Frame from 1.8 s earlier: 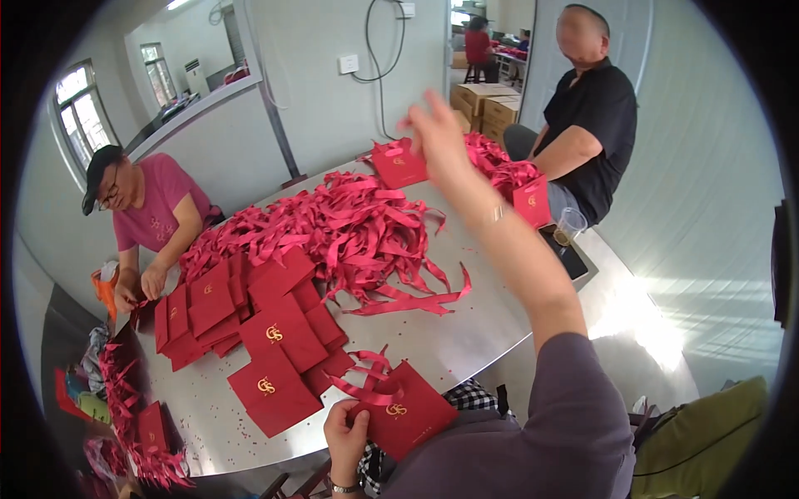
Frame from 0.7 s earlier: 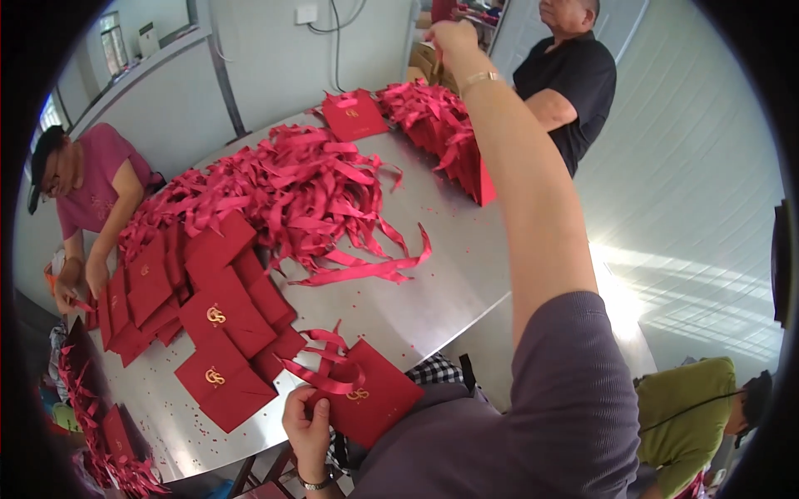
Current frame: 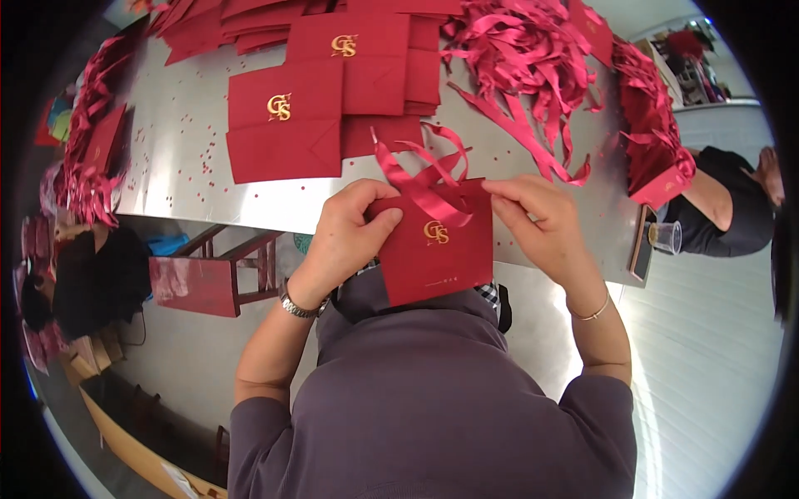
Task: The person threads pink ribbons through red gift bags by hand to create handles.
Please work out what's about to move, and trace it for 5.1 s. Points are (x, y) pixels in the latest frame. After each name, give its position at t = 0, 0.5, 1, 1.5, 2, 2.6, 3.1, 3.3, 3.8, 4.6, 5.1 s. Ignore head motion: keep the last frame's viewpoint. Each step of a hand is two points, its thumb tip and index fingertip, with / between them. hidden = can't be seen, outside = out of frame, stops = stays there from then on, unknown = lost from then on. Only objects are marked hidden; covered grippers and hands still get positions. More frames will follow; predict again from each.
red gift bag with gold logo: (436, 243) (431, 252) (423, 239) (419, 244) (419, 243) (421, 240) (415, 237) (409, 243) (408, 249) (459, 196) (470, 192)
pink satin ribbon: (424, 200) (444, 208) (451, 253) (442, 255) (447, 255) (426, 251) (429, 246) (458, 178) (449, 170) (459, 171) (468, 176)
left hand: (393, 212)/(392, 198) (405, 213)/(400, 197) (396, 208)/(395, 199) (394, 211)/(393, 203) (396, 212)/(396, 194) (393, 213)/(392, 198) (391, 206)/(396, 194) (390, 208)/(395, 196) (391, 210)/(393, 191) (393, 195)/(398, 188) (408, 208)/(413, 201)
right hand: (495, 198)/(485, 181) (385, 143)/(401, 138) (430, 226)/(429, 219) (416, 212)/(421, 217) (424, 215)/(428, 211) (412, 209)/(416, 206) (413, 204)/(417, 203) (412, 205)/(419, 202) (406, 197)/(412, 191) (419, 210)/(422, 183) (416, 218)/(428, 199)

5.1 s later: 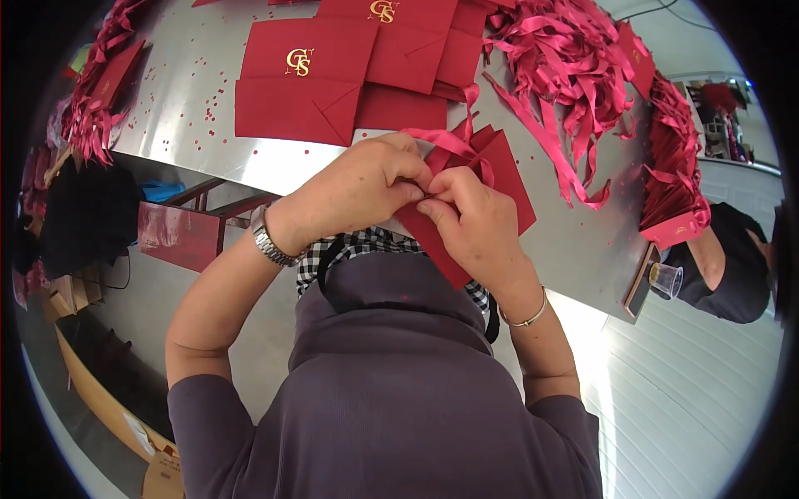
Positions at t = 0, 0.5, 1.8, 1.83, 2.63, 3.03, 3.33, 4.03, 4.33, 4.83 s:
red gift bag with gold logo: (487, 187) (453, 195) (456, 197) (455, 196) (649, 122) (630, 72) (641, 81) stops
red gift bag with gold logo: (303, 81) (303, 81) (303, 81) (303, 81) (303, 81) (303, 81) (303, 81) (353, 162) (396, 220) (393, 239)
pink satin ribbon: (484, 172) (448, 219) (429, 170) (428, 169) (671, 93) (637, 60) hidden hidden hidden hidden
pink satin ribbon: (537, 131) (537, 131) (537, 131) (537, 131) (537, 131) (537, 131) (537, 131) (581, 194) (523, 187) (519, 189)
left hand: (414, 194)/(421, 187) (384, 181)/(396, 175) (361, 160)/(359, 138) (365, 179)/(361, 158) (447, 188)/(447, 149) (304, 181)/(295, 149) (255, 85)/(253, 52) (318, 145)/(305, 120) (383, 182)/(379, 163) (394, 188)/(396, 176)
right hand: (420, 205)/(437, 188) (460, 246)/(475, 189) (454, 243)/(481, 182) (452, 244)/(479, 182) (664, 168)/(661, 152) (641, 93)/(649, 100) (607, 104)/(612, 88) (518, 118)/(518, 117) (431, 185)/(433, 177) (431, 192)/(435, 184)

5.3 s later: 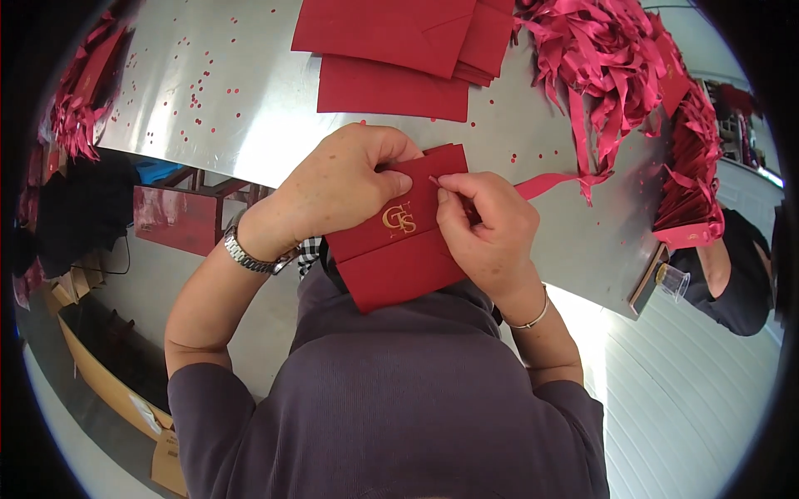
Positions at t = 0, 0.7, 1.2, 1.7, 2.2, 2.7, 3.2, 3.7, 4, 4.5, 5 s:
red gift bag with gold logo: (399, 233) (400, 229) (393, 231) (396, 224) (400, 228) (409, 224) (397, 237) (366, 251) (359, 249) (349, 252) (350, 255)
pink satin ribbon: (539, 185) (549, 166) (541, 162) (449, 178) (444, 192) (463, 200) (494, 232) (417, 194) (409, 178) (401, 162) (406, 174)
left hand: (401, 183)/(412, 172) (404, 173)/(412, 161) (414, 153)/(426, 153) (349, 107)/(351, 102) (349, 203)/(347, 176) (333, 203)/(329, 178) (340, 213)/(333, 193) (346, 223)/(340, 202) (345, 220)/(345, 204) (344, 214)/(346, 200) (334, 198)/(351, 196)
right hand: (448, 191)/(449, 184) (433, 170)/(436, 161) (434, 181)/(446, 163) (433, 192)/(453, 157) (454, 218)/(463, 185) (543, 237)/(548, 222) (522, 385)/(514, 356) (378, 242)/(386, 236) (365, 216)/(388, 223) (367, 208)/(387, 216) (359, 220)/(383, 230)

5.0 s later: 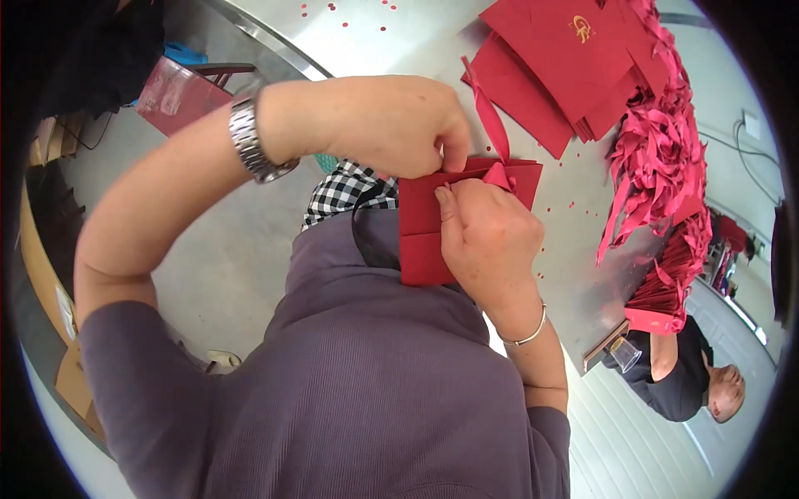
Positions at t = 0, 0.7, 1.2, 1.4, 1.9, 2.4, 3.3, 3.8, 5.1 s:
red gift bag with gold logo: (439, 222) (473, 205) (462, 204) (461, 192) (457, 201) (468, 193) (462, 200) (475, 181) (531, 171)
pink satin ribbon: (497, 175) (459, 234) (468, 166) (470, 158) (447, 125) (446, 115) (442, 111) (487, 95) (510, 135)
left hand: (434, 161)/(441, 168) (419, 143)/(428, 145) (428, 20)/(430, 15) (454, 57)/(481, 50) (444, 94)/(449, 84) (460, 71)/(458, 63) (446, 67)/(443, 61) (478, 131)/(483, 106) (489, 164)/(496, 114)
right hand: (440, 193)/(461, 213) (471, 250)/(517, 199) (459, 245)/(516, 192) (460, 237)/(512, 186) (448, 244)/(488, 203) (460, 233)/(499, 199) (466, 229)/(493, 207) (473, 216)/(501, 191) (606, 233)/(615, 226)

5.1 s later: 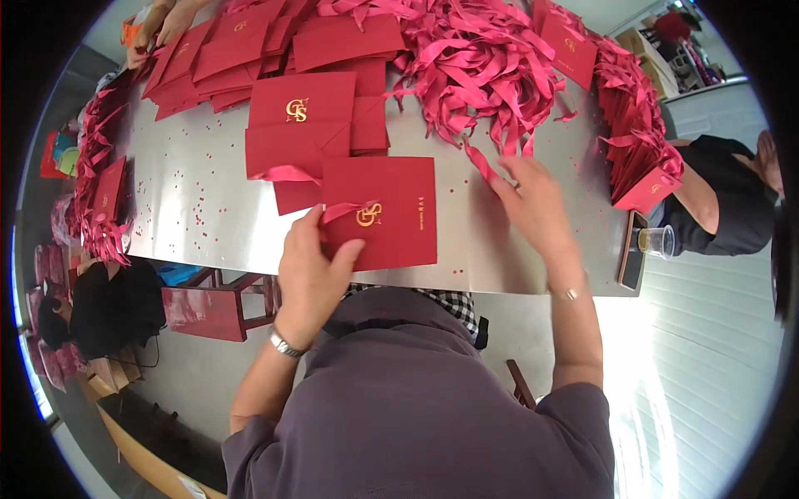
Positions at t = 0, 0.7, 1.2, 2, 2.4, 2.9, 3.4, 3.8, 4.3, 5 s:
red gift bag with gold logo: (378, 213) (360, 254) (367, 267) (371, 281) (371, 286) (371, 291) (369, 292) (364, 293) (391, 292) (371, 288)
pink satin ribbon: (340, 210) (305, 196) (331, 185) (334, 189) (330, 191) (333, 197) (332, 200) (336, 198) (353, 191) (350, 198)
pink satin ribbon: (482, 163) (483, 279) (482, 275) (477, 271) (465, 277) (466, 284) (464, 287) (378, 246) (404, 251) (408, 255)
left hand: (345, 240)/(318, 210) (281, 187)/(270, 172) (356, 229)/(348, 210) (362, 240)/(362, 228) (358, 245)/(359, 231) (357, 250)/(354, 239) (355, 251)/(358, 238) (354, 240)/(364, 235) (382, 242)/(385, 238) (326, 271)/(327, 259)
right hand: (502, 180)/(508, 165) (395, 228)/(396, 220) (385, 230)/(390, 223) (379, 239)/(383, 238) (373, 237)/(381, 238) (375, 247)/(383, 246) (371, 247)/(375, 241) (371, 255)/(375, 237) (397, 252)/(397, 231) (418, 275)/(411, 223)

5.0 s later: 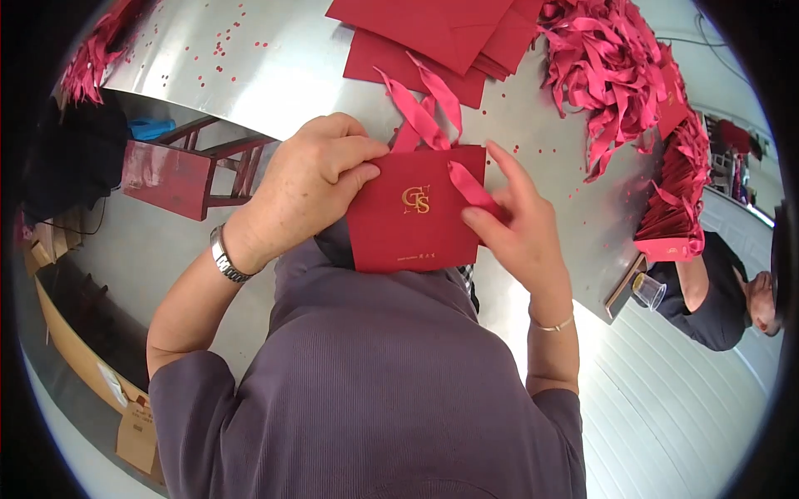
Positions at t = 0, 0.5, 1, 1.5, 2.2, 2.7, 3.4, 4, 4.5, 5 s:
red gift bag with gold logo: (416, 208) (415, 206) (409, 209) (394, 211) (390, 211) (394, 208) (397, 205) (425, 179) (427, 173) (418, 162)
pink satin ribbon: (439, 97) (440, 91) (449, 95) (443, 93) (421, 103) (421, 97) (407, 91) (412, 80) (410, 72) (388, 53)
pink satin ribbon: (474, 190) (504, 237) (469, 176) (464, 166) (464, 152) (468, 141) (460, 136) (460, 160) (456, 150) (430, 192)
left hand: (370, 167)/(378, 153) (365, 161)/(374, 150) (371, 175)/(383, 156) (368, 170)/(373, 160) (363, 167)/(376, 153) (366, 162)/(376, 151) (352, 154)/(377, 144) (359, 175)/(367, 171) (358, 168)/(364, 162) (334, 141)/(346, 133)
right hand: (471, 215)/(486, 158) (562, 352)/(540, 326) (426, 213)/(427, 216) (393, 191)/(415, 206) (400, 178)/(419, 196) (407, 176)/(421, 190) (385, 173)/(406, 184) (369, 189)/(402, 200) (379, 189)/(408, 199) (429, 230)/(457, 160)

